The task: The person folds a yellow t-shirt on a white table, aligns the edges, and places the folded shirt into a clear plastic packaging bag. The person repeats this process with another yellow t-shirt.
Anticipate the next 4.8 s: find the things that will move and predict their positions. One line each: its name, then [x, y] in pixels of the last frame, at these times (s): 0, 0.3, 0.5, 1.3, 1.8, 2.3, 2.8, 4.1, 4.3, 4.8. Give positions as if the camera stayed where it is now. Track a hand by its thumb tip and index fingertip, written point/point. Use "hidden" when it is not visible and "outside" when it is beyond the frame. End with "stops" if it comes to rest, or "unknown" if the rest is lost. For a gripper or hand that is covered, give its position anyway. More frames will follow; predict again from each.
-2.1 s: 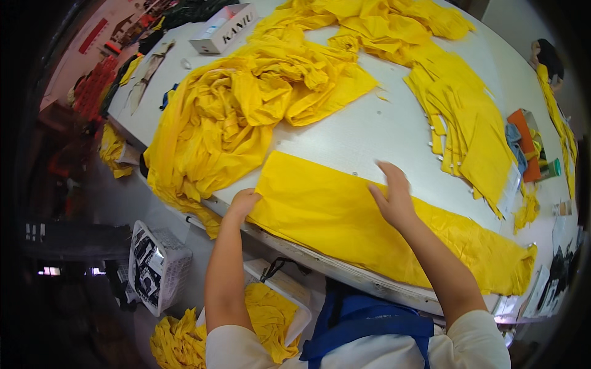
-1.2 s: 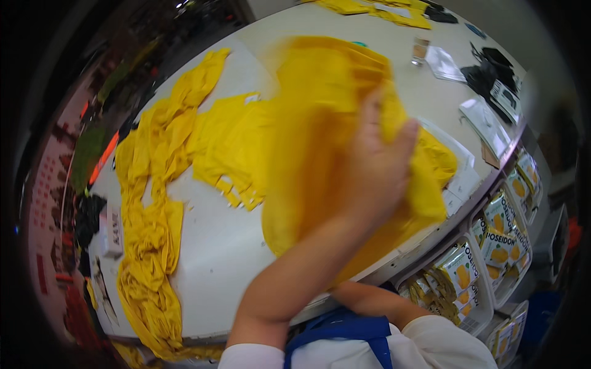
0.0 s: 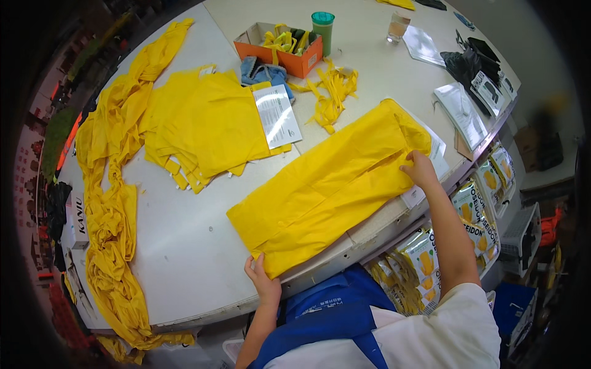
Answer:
yellow shirt: [331, 187] [323, 191] [321, 191] [320, 210] [320, 213] [326, 215] [325, 214] [327, 209] stops
left hand: [270, 274]/[261, 254] [254, 275]/[252, 255] [261, 269]/[240, 260] [243, 285]/[244, 265] [264, 246]/[249, 220] [264, 246]/[249, 222] [265, 248]/[252, 225] [338, 245]/[341, 219] [339, 246]/[342, 220] [334, 246]/[335, 221]
right hand: [406, 165]/[409, 157] [405, 151]/[408, 148] [406, 134]/[403, 144] [415, 168]/[416, 162] [427, 182]/[432, 175] [430, 220]/[428, 218] [417, 212]/[424, 206] [355, 212]/[360, 208] [357, 213]/[362, 209] [362, 211]/[363, 204]

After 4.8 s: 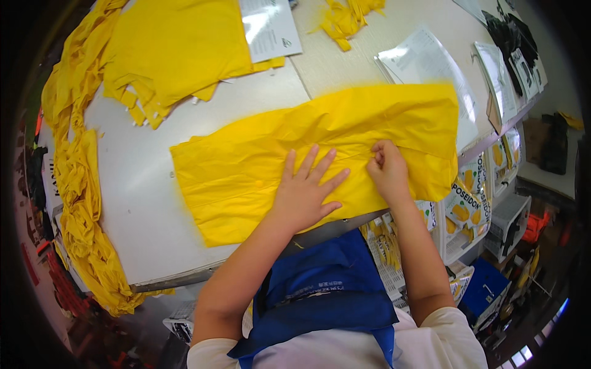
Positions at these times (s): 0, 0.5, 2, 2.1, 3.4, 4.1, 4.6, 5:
yellow shirt: [328, 148] [302, 171] [384, 138] [384, 138] [315, 175] [290, 173] [358, 134] [361, 145]
yellow and clear packaging bag with printed insert: [222, 35] [222, 35] [222, 35] [222, 35] [222, 35] [222, 35] [218, 40] [196, 95]
left hand: [332, 204]/[338, 171] [194, 217]/[187, 188] [337, 189]/[307, 156] [335, 188]/[307, 155] [320, 232]/[314, 202] [323, 205]/[330, 192] [242, 85]/[226, 74] [186, 128]/[169, 133]
right hand: [373, 161]/[376, 152] [309, 158]/[317, 124] [438, 170]/[453, 162] [436, 166]/[451, 156] [360, 177]/[345, 146] [325, 232]/[327, 171] [371, 173]/[384, 133] [377, 184]/[386, 137]

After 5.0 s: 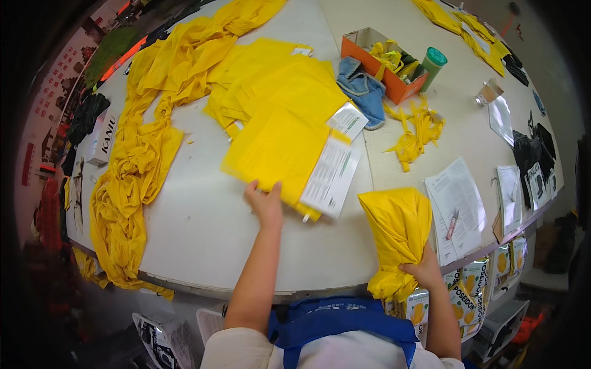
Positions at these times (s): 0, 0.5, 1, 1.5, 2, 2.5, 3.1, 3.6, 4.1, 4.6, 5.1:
yellow shirt: [397, 238] [355, 217] [358, 215] [364, 213] [363, 215] [322, 279] [318, 267] [330, 252] [329, 262] [334, 285] [294, 260]
yellow and clear packaging bag with printed insert: [291, 161] [288, 239] [287, 236] [287, 237] [285, 230] [277, 218] [263, 225] [272, 222] [271, 223] [282, 209] [271, 225]
left hand: [279, 184]/[260, 179] [288, 275]/[252, 255] [288, 272]/[254, 256] [278, 271]/[251, 251] [297, 272]/[300, 260] [283, 258]/[283, 246] [269, 268]/[272, 261] [277, 276]/[278, 267] [305, 266]/[298, 254] [328, 264]/[328, 261] [340, 256]/[340, 251]
right hand: [401, 265]/[414, 236] [364, 241]/[374, 214] [366, 239]/[374, 212] [372, 238]/[384, 212] [370, 242]/[378, 214] [358, 282]/[344, 266] [350, 279]/[344, 251] [354, 269]/[357, 236] [334, 273]/[336, 236] [331, 265]/[326, 238] [326, 263]/[322, 249]

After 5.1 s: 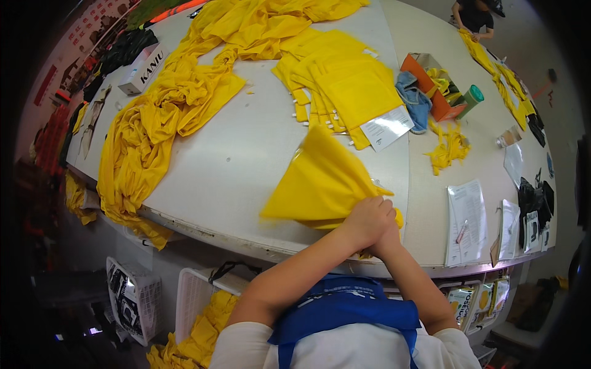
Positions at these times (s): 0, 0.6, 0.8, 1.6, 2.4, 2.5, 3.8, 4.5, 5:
yellow shirt: [332, 222] [371, 228] [373, 229] [354, 237] [340, 245] [346, 242] [337, 227] [352, 237] [356, 237]
yellow and clear packaging bag with printed insert: [321, 183] [382, 157] [383, 160] [351, 185] [336, 186] [336, 187] [365, 257] [376, 260] [380, 260]
left hand: [386, 220]/[387, 214] [350, 216]/[343, 187] [356, 226]/[359, 198] [350, 232]/[358, 227] [331, 235]/[338, 223] [333, 241]/[336, 225] [325, 208]/[320, 196] [340, 224]/[343, 216] [340, 227]/[342, 221]
right hand: [362, 231]/[362, 216] [385, 209]/[389, 190] [387, 205]/[390, 190] [368, 202]/[370, 189] [331, 213]/[331, 197] [343, 205]/[342, 186] [347, 209]/[351, 183] [364, 225]/[356, 198] [368, 231]/[363, 204]

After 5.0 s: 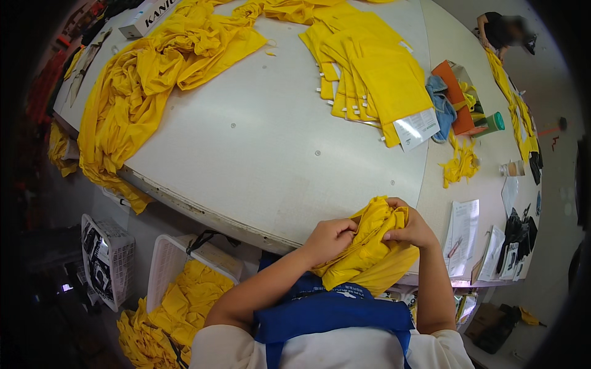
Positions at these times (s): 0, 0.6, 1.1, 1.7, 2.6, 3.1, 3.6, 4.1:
yellow shirt: [368, 240] [370, 243] [426, 265] [361, 210] [365, 211] [368, 218] [373, 219] [371, 227]
yellow and clear packaging bag with printed insert: [388, 268] [390, 271] [423, 207] [362, 179] [366, 184] [368, 185] [371, 186] [368, 195]
left hand: [351, 225]/[353, 219] [354, 228]/[357, 220] [385, 251]/[400, 235] [351, 229]/[352, 224] [331, 219]/[324, 200] [341, 229]/[333, 207] [347, 239]/[358, 234] [270, 210]/[267, 218]
right hand: [384, 238]/[381, 206] [386, 240]/[383, 214] [441, 253]/[453, 247] [368, 258]/[364, 248] [352, 223]/[355, 198] [340, 220]/[356, 191] [348, 226]/[359, 199] [356, 233]/[365, 211]

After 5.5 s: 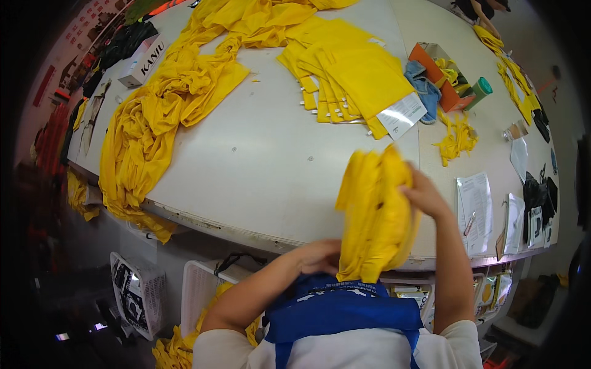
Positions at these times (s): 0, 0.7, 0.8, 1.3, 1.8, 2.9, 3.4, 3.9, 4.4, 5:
yellow shirt: [377, 217] [365, 229] [368, 230] [366, 231] [363, 227] [364, 224] [352, 224] [350, 232] [346, 236] [341, 243]
yellow and clear packaging bag with printed insert: [392, 221] [383, 252] [384, 254] [391, 254] [393, 249] [397, 243] [391, 241] [388, 258] stops
left hand: [342, 239]/[358, 248] [350, 232]/[350, 230] [355, 231]/[356, 235] [349, 220]/[349, 216] [351, 217]/[357, 216] [363, 223]/[366, 210] [344, 199]/[345, 196] [331, 205]/[333, 201] [336, 211]/[339, 209] [341, 204]/[345, 204]
right hand: [393, 194]/[394, 167] [371, 226]/[366, 200] [375, 232]/[368, 203] [373, 223]/[371, 203] [369, 217]/[374, 199] [375, 205]/[377, 190] [362, 212]/[365, 192] [364, 217]/[362, 208] [367, 222]/[365, 213] [356, 227]/[357, 214]

